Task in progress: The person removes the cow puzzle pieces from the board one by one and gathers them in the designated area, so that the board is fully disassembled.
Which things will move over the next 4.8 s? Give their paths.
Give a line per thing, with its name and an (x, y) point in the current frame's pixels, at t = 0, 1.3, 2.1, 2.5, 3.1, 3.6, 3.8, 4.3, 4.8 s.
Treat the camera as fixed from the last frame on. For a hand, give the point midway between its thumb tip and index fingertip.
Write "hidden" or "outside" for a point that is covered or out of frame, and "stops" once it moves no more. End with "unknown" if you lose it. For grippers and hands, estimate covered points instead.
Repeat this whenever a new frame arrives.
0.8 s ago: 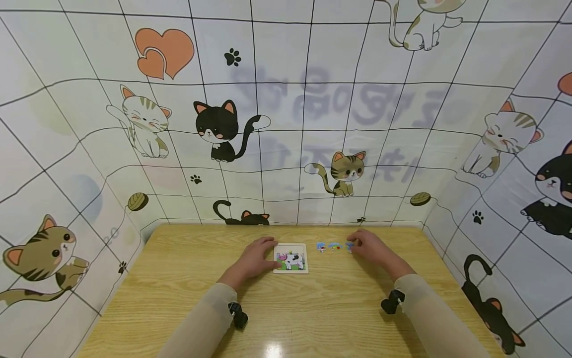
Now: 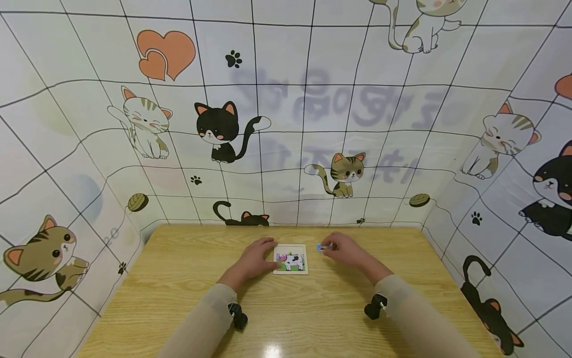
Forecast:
pink cow-face puzzle piece: (282, 258) (282, 258) (281, 256) (281, 256) (281, 256) (283, 256) (283, 256) (286, 255) (294, 255)
right hand: (326, 250) (283, 258) (282, 259) (283, 258) (283, 259) (284, 259) (284, 259) (287, 257) (294, 257)

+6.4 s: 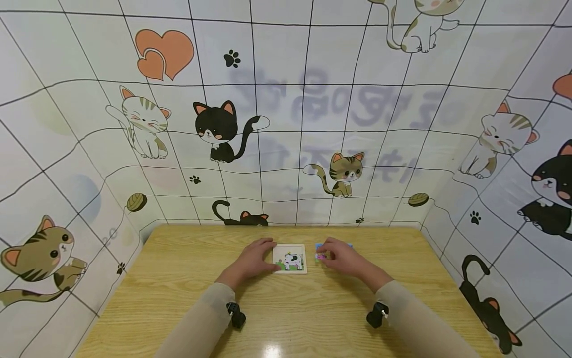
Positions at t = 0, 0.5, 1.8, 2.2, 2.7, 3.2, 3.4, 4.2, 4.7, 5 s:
right hand: (322, 257) (324, 257) (324, 259) (324, 259) (323, 259) (313, 257) (306, 256) (291, 258) stops

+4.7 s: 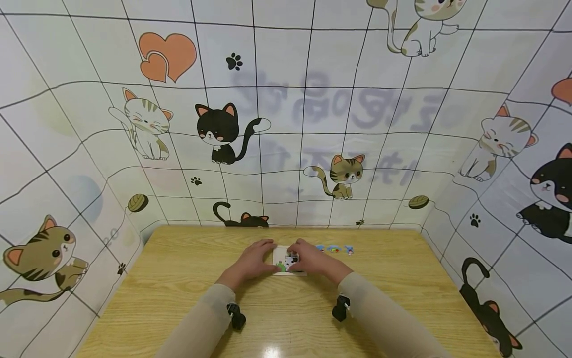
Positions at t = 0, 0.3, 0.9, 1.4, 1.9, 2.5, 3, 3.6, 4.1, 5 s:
white cow-body puzzle piece: (290, 260) (289, 259) (289, 259) (289, 258) (290, 258) (291, 257) (295, 257) (307, 258) (317, 258) (332, 260)
right hand: (291, 261) (291, 262) (290, 262) (292, 259) (293, 258) (293, 256) (299, 255) (311, 255) (322, 256) (337, 257)

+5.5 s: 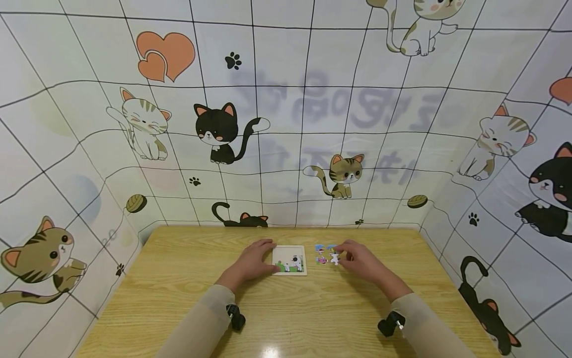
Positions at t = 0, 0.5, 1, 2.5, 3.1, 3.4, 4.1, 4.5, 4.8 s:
right hand: (340, 256) (341, 257) (340, 259) (339, 259) (339, 259) (334, 260) (310, 259) (300, 260) (298, 262)

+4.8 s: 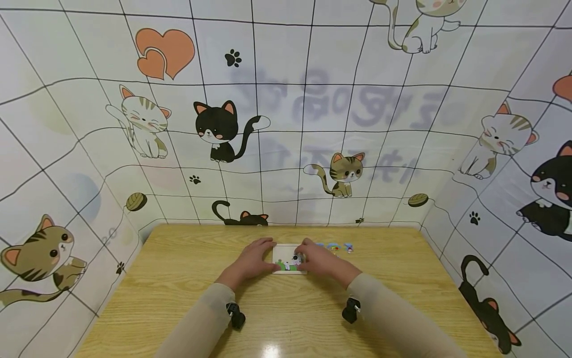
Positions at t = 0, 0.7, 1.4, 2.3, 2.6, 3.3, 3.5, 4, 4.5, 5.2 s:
black-spotted cow-rump puzzle piece: (297, 258) (297, 258) (297, 257) (298, 255) (304, 256) (319, 255) (323, 254) (332, 254) (340, 254) (350, 256)
right hand: (298, 261) (299, 262) (299, 259) (301, 256) (308, 258) (322, 255) (326, 254) (336, 254) (346, 254) (355, 255)

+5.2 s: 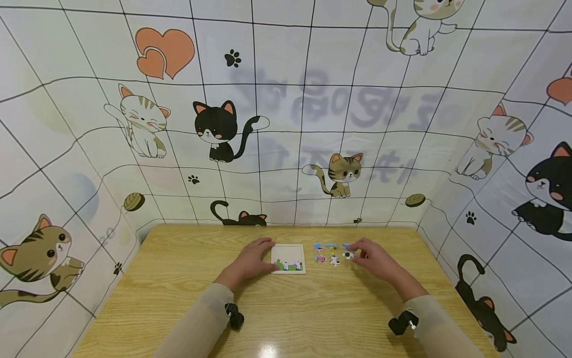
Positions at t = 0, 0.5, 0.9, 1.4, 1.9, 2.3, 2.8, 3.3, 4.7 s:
right hand: (353, 254) (355, 258) (353, 260) (352, 261) (352, 260) (350, 259) (336, 261) (308, 261) (282, 265)

